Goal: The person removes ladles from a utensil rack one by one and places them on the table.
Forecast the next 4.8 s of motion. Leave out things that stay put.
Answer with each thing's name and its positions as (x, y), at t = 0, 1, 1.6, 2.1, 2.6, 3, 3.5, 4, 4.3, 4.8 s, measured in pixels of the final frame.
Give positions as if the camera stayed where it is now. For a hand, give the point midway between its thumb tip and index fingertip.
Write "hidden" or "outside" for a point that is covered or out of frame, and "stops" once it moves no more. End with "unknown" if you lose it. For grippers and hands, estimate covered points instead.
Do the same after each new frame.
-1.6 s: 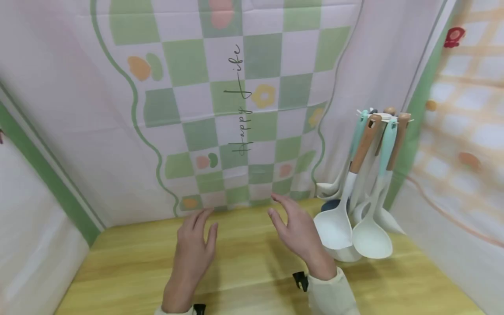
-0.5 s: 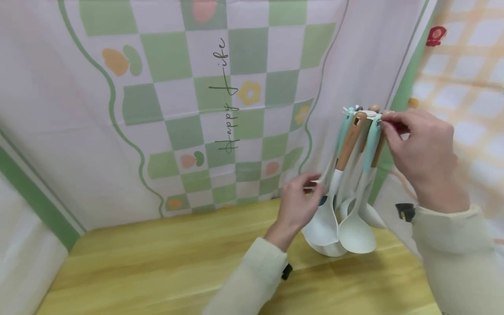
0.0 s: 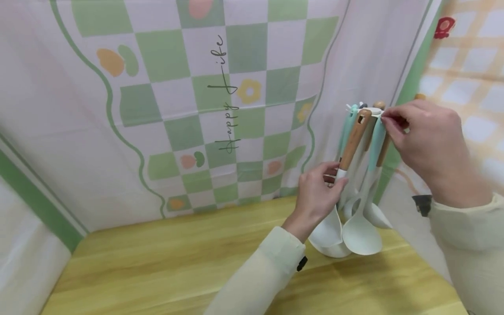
white ladle with wooden handle: (339, 180) (303, 197) (290, 245) (291, 252) (291, 253) (291, 252) (291, 252) (292, 252) (292, 253) (298, 257)
left hand: (354, 171) (317, 179) (295, 218) (296, 230) (295, 231) (296, 232) (295, 233) (294, 232) (293, 231) (331, 175)

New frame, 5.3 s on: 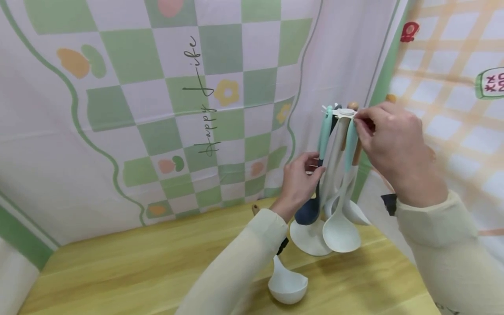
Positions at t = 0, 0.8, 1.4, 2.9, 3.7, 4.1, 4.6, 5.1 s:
navy ladle with mint handle: (319, 172) (322, 177) (324, 178) (245, 216) (244, 254) (245, 259) (244, 263) (244, 264)
left hand: (332, 160) (337, 164) (340, 167) (254, 191) (252, 231) (252, 237) (251, 241) (251, 242)
right hand: (368, 117) (385, 113) (387, 113) (367, 116) (367, 116) (367, 116) (369, 115) (371, 115)

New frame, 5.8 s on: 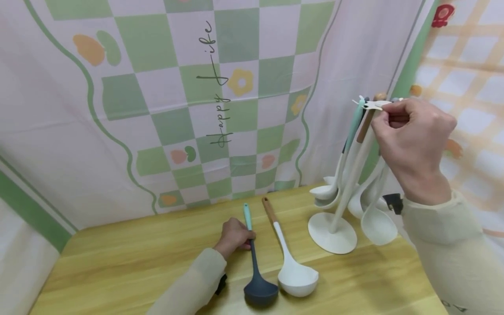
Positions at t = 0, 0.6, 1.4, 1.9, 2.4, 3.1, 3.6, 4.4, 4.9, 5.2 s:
navy ladle with mint handle: (254, 255) (254, 255) (254, 255) (254, 256) (253, 256) (255, 256) (256, 233) stops
pale gray ladle with mint handle: (344, 157) (344, 157) (344, 157) (344, 157) (344, 157) (344, 157) (344, 157) (373, 159) (371, 157) (368, 157)
white rotating utensil rack: (352, 179) (357, 180) (356, 182) (356, 183) (355, 183) (358, 182) (359, 182) (370, 162) stops
left hand: (262, 236) (263, 236) (263, 235) (264, 236) (263, 236) (265, 236) (304, 188) (374, 144) (372, 143) (371, 142)
right hand: (399, 106) (409, 110) (387, 140) (383, 142) (381, 142) (382, 144) (381, 146) (382, 148) (381, 149) (378, 151)

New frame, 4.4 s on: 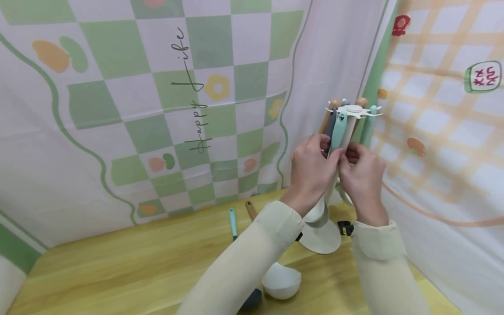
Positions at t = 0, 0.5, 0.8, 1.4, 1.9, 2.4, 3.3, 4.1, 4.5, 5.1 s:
left hand: (346, 145) (344, 143) (342, 143) (341, 140) (345, 143) (338, 159) (341, 159) (344, 160) (344, 159) (334, 156)
right hand: (354, 148) (353, 148) (350, 151) (345, 168) (345, 173) stops

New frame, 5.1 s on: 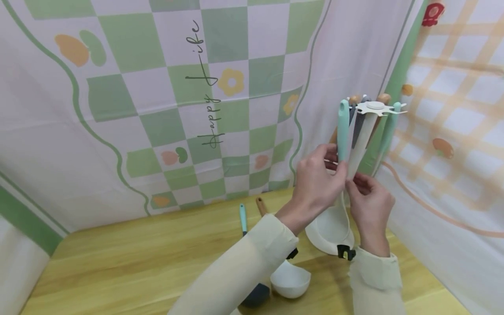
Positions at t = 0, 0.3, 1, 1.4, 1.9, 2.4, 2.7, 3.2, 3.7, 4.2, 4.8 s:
pale gray ladle with mint handle: (343, 166) (336, 165) (227, 182) (190, 200) (194, 234) (199, 251) (202, 255) (209, 255) stops
white rotating utensil rack: (353, 169) (353, 169) (353, 169) (353, 169) (353, 169) (353, 169) (353, 169) (353, 169) (341, 175) (341, 175) (348, 174)
left hand: (352, 155) (347, 151) (259, 159) (214, 172) (217, 197) (221, 216) (221, 221) (227, 228) stops

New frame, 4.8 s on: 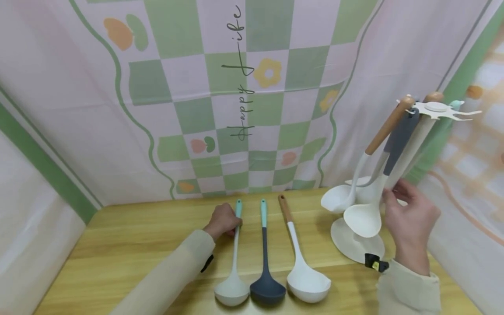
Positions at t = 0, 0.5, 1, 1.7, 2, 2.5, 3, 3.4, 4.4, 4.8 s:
pale gray ladle with mint handle: (235, 251) (237, 252) (244, 244) stops
white ladle with dark gray handle: (384, 178) (384, 178) (384, 178) (402, 177) (403, 176) (389, 175) (391, 173) (388, 172) (325, 169) (278, 168)
left hand: (247, 225) (247, 224) (299, 191) (404, 151) (410, 153) (407, 152) (407, 151) (405, 151) (354, 149) (303, 148)

